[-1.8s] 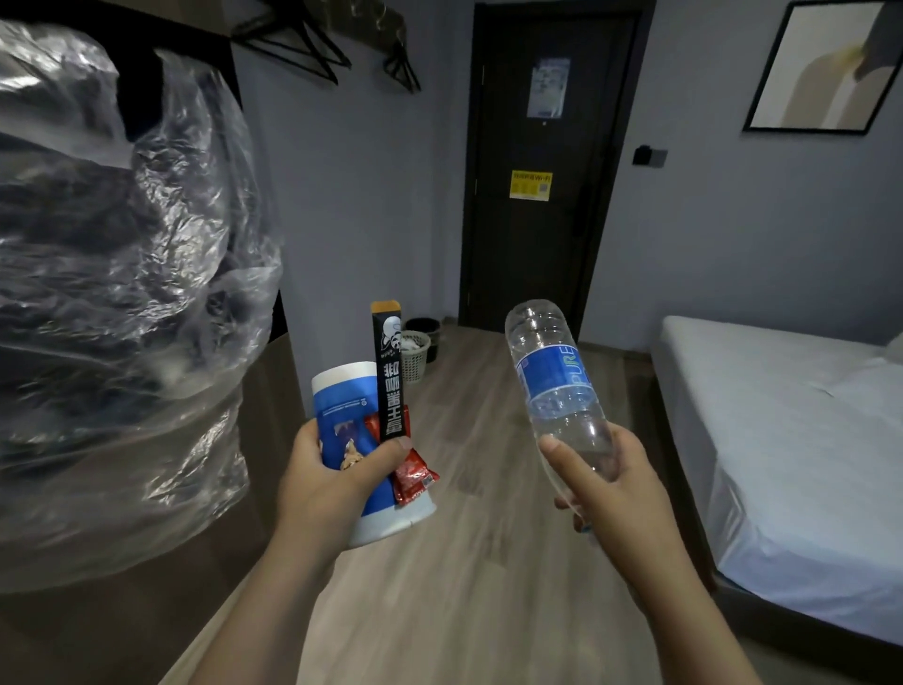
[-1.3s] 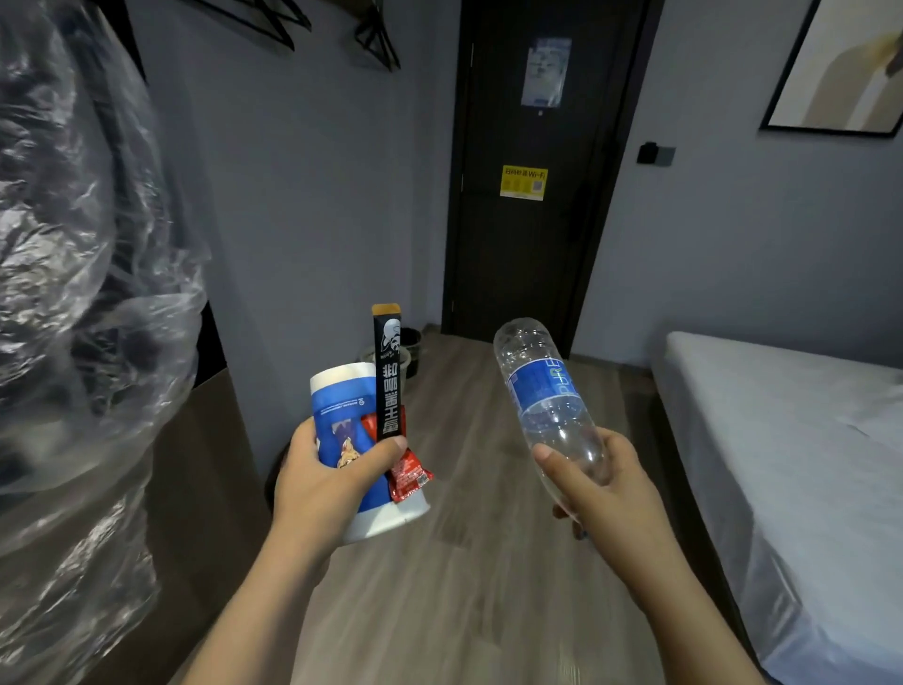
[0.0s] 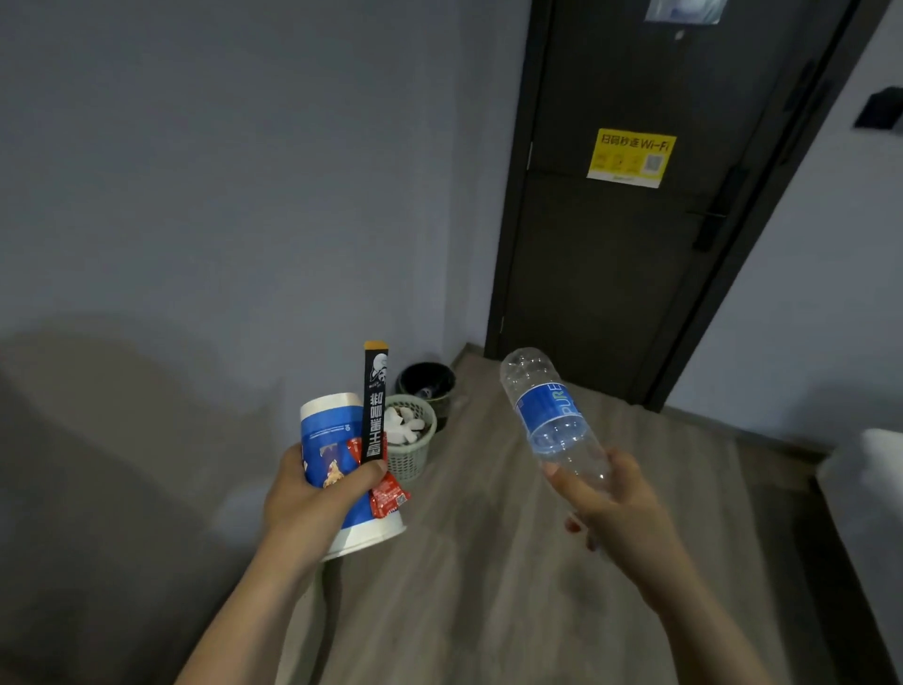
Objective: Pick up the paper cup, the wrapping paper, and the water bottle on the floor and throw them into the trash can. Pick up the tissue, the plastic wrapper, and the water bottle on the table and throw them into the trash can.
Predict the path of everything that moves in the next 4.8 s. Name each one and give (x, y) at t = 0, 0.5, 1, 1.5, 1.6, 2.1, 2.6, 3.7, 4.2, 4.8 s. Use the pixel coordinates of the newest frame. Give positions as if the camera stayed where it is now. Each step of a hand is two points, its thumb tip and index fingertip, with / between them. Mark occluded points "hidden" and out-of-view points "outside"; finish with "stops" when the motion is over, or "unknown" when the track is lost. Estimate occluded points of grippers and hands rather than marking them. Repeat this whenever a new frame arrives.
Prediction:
blue paper cup with wrappers: (344, 470) (356, 338) (391, 290) (384, 314) (385, 321) (395, 383) (401, 407) (418, 305) hidden hidden
clear water bottle with blue label: (556, 427) (486, 313) (475, 274) (463, 291) (461, 295) (448, 338) (443, 367) (426, 286) hidden hidden
left hand: (380, 468)/(348, 448) (377, 338)/(349, 332) (405, 293)/(382, 287) (399, 306)/(382, 314) (399, 307)/(385, 324) (407, 373)/(388, 377) (413, 399)/(387, 402) (404, 286)/(394, 281) (371, 144)/(356, 128) (297, 88)/(241, 32)
right hand: (550, 466)/(577, 454) (481, 326)/(505, 324) (475, 281)/(488, 283) (458, 293)/(477, 299) (456, 297)/(476, 302) (445, 339)/(459, 340) (441, 367)/(453, 368) (430, 279)/(429, 275) (392, 134)/(379, 118) (311, 68)/(267, 20)

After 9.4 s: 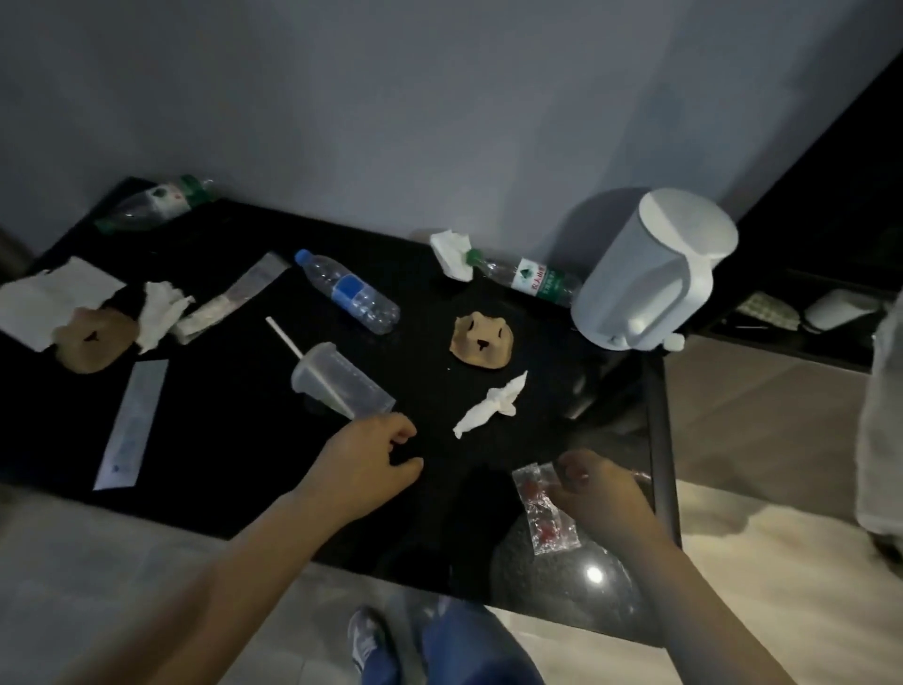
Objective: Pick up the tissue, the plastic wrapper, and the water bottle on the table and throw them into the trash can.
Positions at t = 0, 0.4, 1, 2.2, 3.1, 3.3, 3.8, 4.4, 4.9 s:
twisted white tissue: (491, 404) (491, 404) (510, 407) (499, 322) (421, 273) (384, 259) (337, 249) (326, 256) (344, 267)
brown cardboard lid: (481, 339) (481, 339) (481, 339) (493, 344) (433, 297) (400, 280) (357, 269) (348, 278) (373, 294)
clear plastic wrapper with red print: (545, 507) (540, 506) (532, 494) (529, 456) (499, 343) (468, 283) (431, 264) (442, 295) (484, 324)
crumpled white tissue: (451, 254) (451, 254) (451, 254) (451, 254) (451, 254) (451, 254) (452, 246) (433, 291) (454, 316)
left hand: (425, 459)/(420, 424) (481, 425)/(471, 400) (516, 420)/(508, 391) (501, 339)/(495, 311) (444, 300)/(426, 276) (408, 283)/(392, 263) (362, 274)/(339, 255) (351, 277)/(338, 260) (370, 291)/(354, 269)
right hand: (541, 486)/(558, 461) (538, 494)/(566, 461) (523, 500)/(566, 466) (530, 460)/(555, 435) (495, 351)/(506, 327) (465, 291)/(477, 270) (431, 280)/(443, 233) (423, 297)/(436, 272) (443, 323)/(463, 295)

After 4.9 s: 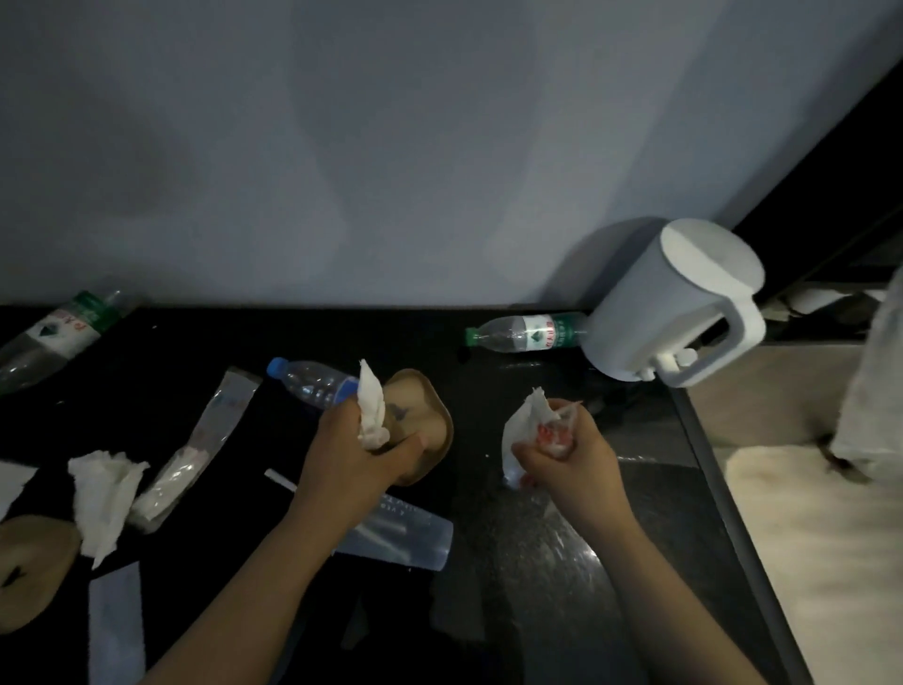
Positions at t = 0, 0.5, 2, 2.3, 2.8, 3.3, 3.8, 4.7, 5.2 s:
twisted white tissue: (371, 405) (596, 419) outside outside outside outside outside outside outside
brown cardboard lid: (411, 424) (643, 462) outside outside outside outside outside outside outside
clear plastic wrapper with red print: (556, 431) outside hidden hidden outside outside outside outside outside
crumpled white tissue: (525, 435) (843, 562) hidden hidden outside outside outside outside outside
left hand: (423, 437)/(385, 405) (677, 488)/(626, 438) outside outside outside outside outside outside outside
right hand: (518, 449)/(537, 413) (821, 559)/(869, 537) unknown

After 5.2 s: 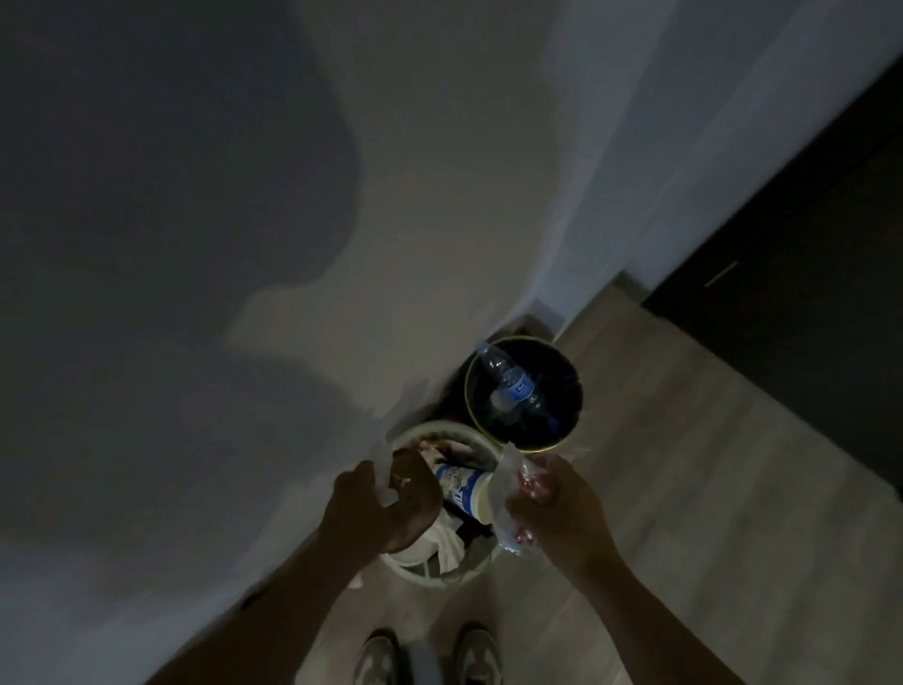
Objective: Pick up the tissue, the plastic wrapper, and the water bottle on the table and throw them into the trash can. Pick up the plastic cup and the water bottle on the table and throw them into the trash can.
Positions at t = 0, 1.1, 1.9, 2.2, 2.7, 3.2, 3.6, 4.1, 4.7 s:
twisted white tissue: (382, 470) (445, 467) (445, 467) hidden hidden hidden hidden hidden hidden
brown cardboard lid: (409, 494) (419, 470) (419, 470) hidden hidden hidden hidden hidden hidden
clear plastic wrapper with red print: (535, 490) (444, 496) (388, 634) hidden hidden hidden hidden hidden hidden
crumpled white tissue: (508, 494) (451, 525) (429, 647) hidden hidden hidden hidden hidden hidden
left hand: (420, 490)/(383, 482) (390, 505)/(377, 491) (308, 469)/(303, 404) unknown
right hand: (513, 506)/(519, 477) (432, 501)/(464, 449) (441, 440)/(448, 355) unknown

